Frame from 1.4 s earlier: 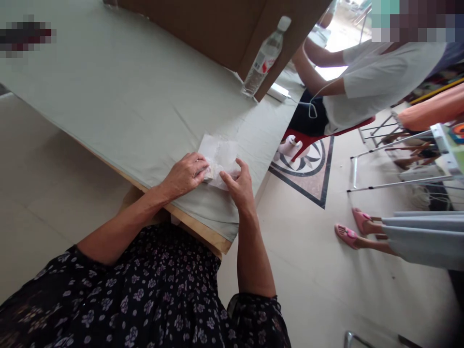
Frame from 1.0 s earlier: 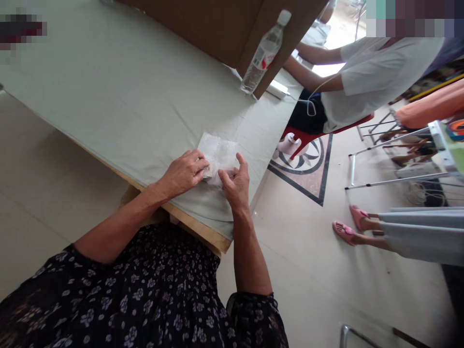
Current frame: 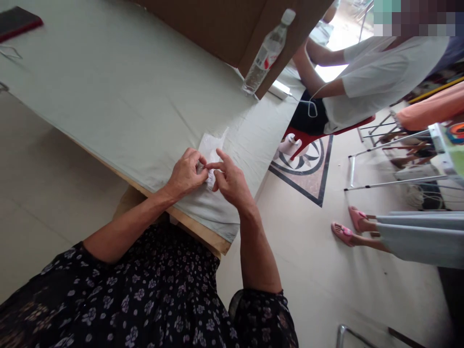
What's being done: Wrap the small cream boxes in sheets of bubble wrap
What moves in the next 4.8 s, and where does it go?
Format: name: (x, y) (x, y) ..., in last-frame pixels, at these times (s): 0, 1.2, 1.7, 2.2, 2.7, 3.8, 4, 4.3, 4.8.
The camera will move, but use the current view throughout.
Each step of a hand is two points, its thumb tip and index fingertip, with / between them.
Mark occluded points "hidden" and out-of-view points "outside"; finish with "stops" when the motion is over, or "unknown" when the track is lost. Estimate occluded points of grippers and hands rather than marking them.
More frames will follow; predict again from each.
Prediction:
sheet of bubble wrap: (211, 157) (212, 157) (211, 161) (202, 174) (206, 171) (204, 176) (203, 176) (201, 173) (201, 171)
left hand: (205, 168)/(203, 165) (203, 172)/(218, 163) (201, 170)/(206, 159) (199, 174)/(201, 166) (201, 176)/(201, 171) (205, 176)/(209, 168) (204, 174)/(208, 170) (205, 165)/(203, 167) (202, 160)/(199, 169)
right hand: (213, 172)/(212, 148) (213, 143)/(217, 144) (216, 151)/(217, 154) (203, 185)/(201, 171) (208, 170)/(206, 171) (207, 158)/(208, 163) (206, 159)/(208, 163) (206, 156)/(206, 162) (206, 166)/(200, 167)

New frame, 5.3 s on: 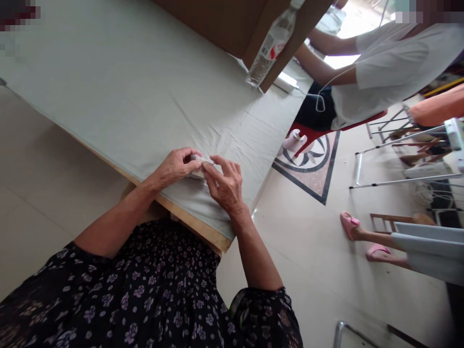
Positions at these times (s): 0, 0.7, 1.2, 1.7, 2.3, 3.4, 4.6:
sheet of bubble wrap: (201, 167) (204, 168) (209, 162) (208, 163) (205, 165) (204, 164) (214, 167)
small cream box: (200, 170) (203, 169) (209, 161) (209, 163) (205, 164) (205, 164) (208, 175)
left hand: (202, 163)/(202, 158) (202, 163)/(202, 154) (199, 159)/(198, 149) (201, 165)/(200, 149) (192, 156)/(193, 149) (202, 165)/(200, 153) (204, 188)/(214, 155)
right hand: (205, 171)/(199, 167) (196, 178)/(201, 150) (201, 175)/(213, 148) (207, 173)/(214, 150) (214, 167)/(214, 158) (212, 152)/(208, 158) (237, 133)/(231, 142)

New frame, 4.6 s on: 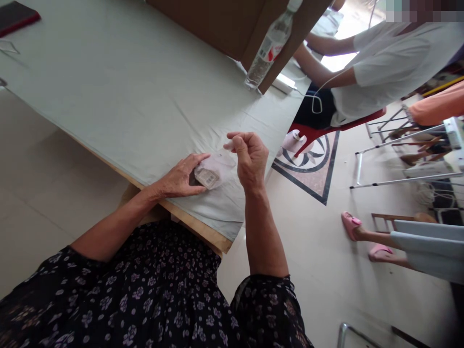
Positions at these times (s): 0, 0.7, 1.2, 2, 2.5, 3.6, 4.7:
small cream box: (208, 176) (202, 180) (203, 181) (203, 183) (204, 180) (200, 178) (196, 191)
left hand: (204, 188)/(214, 155) (203, 183)/(210, 171) (201, 179)/(207, 173) (203, 175)/(203, 174) (200, 169)/(200, 170) (177, 158)/(181, 149) (191, 168)/(188, 179)
right hand: (236, 133)/(230, 143) (245, 144)/(242, 148) (245, 145)/(243, 148) (239, 140)/(237, 144) (229, 130)/(229, 135) (229, 163)/(225, 166) (192, 201)/(194, 184)

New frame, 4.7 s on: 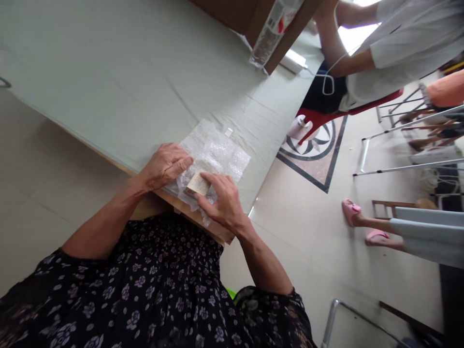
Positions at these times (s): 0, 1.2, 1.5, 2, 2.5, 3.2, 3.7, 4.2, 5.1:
sheet of bubble wrap: (212, 166) (218, 144) (215, 145) (209, 148) stops
small cream box: (199, 184) (253, 155) (269, 147) (269, 147) (269, 147) (243, 136) (213, 148) (211, 147) (216, 144)
left hand: (192, 160)/(189, 171) (189, 134)/(194, 133) (193, 143)/(193, 131) (188, 147)/(185, 150) (191, 172)/(201, 155) (191, 164)/(193, 155) (188, 165)/(193, 155) (186, 165)/(193, 155) (186, 173)/(194, 153)
right hand: (195, 194)/(196, 176) (243, 139)/(238, 132) (232, 151)/(236, 138) (204, 175)/(213, 158) (226, 165)/(229, 156) (239, 145)/(247, 124) (210, 159)/(214, 134) (212, 159)/(213, 136) (223, 170)/(226, 145)

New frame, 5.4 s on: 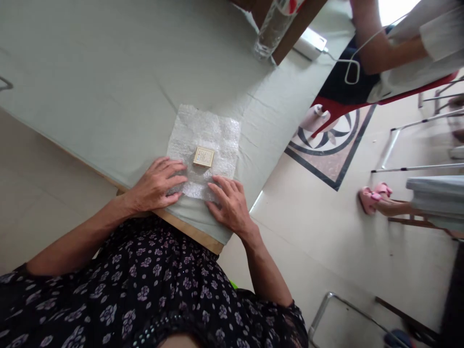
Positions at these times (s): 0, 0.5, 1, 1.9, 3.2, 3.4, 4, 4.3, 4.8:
sheet of bubble wrap: (203, 153) (208, 145) (207, 144) (207, 143) (211, 137) (212, 136) (217, 148) (218, 147) (221, 146)
left hand: (179, 192)/(186, 185) (191, 175)/(194, 160) (194, 154)/(192, 156) (195, 154)/(188, 158) (190, 151)/(189, 148) (193, 152)/(194, 147) (200, 159)/(203, 154) (200, 159)/(203, 156) (203, 160)/(205, 160)
right hand: (209, 200)/(206, 188) (223, 162)/(222, 167) (217, 157)/(220, 164) (204, 172)/(196, 163) (196, 164)/(193, 156) (200, 166)/(195, 156) (233, 169)/(240, 158) (223, 163)/(240, 150) (223, 162)/(240, 143)

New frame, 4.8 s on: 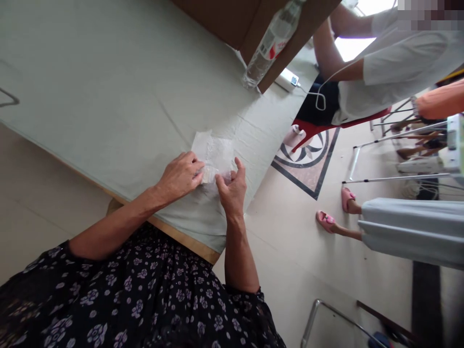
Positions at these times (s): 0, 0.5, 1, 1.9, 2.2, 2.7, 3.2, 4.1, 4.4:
sheet of bubble wrap: (215, 159) (207, 158) (205, 153) (206, 159) (207, 157) (204, 157) (201, 176) (201, 176) (201, 173)
left hand: (199, 172)/(201, 172) (200, 172)/(202, 174) (202, 172)/(202, 163) (199, 175)/(207, 165) (199, 175)/(209, 161) (199, 174)/(206, 166) (196, 177)/(199, 165) (200, 178)/(199, 170) (200, 175)/(198, 151)
right hand: (217, 174)/(232, 157) (205, 166)/(220, 149) (209, 179)/(208, 154) (214, 151)/(222, 141) (206, 146)/(210, 145) (207, 142)/(211, 147) (204, 182)/(199, 182) (208, 162)/(207, 174) (198, 178)/(204, 157)

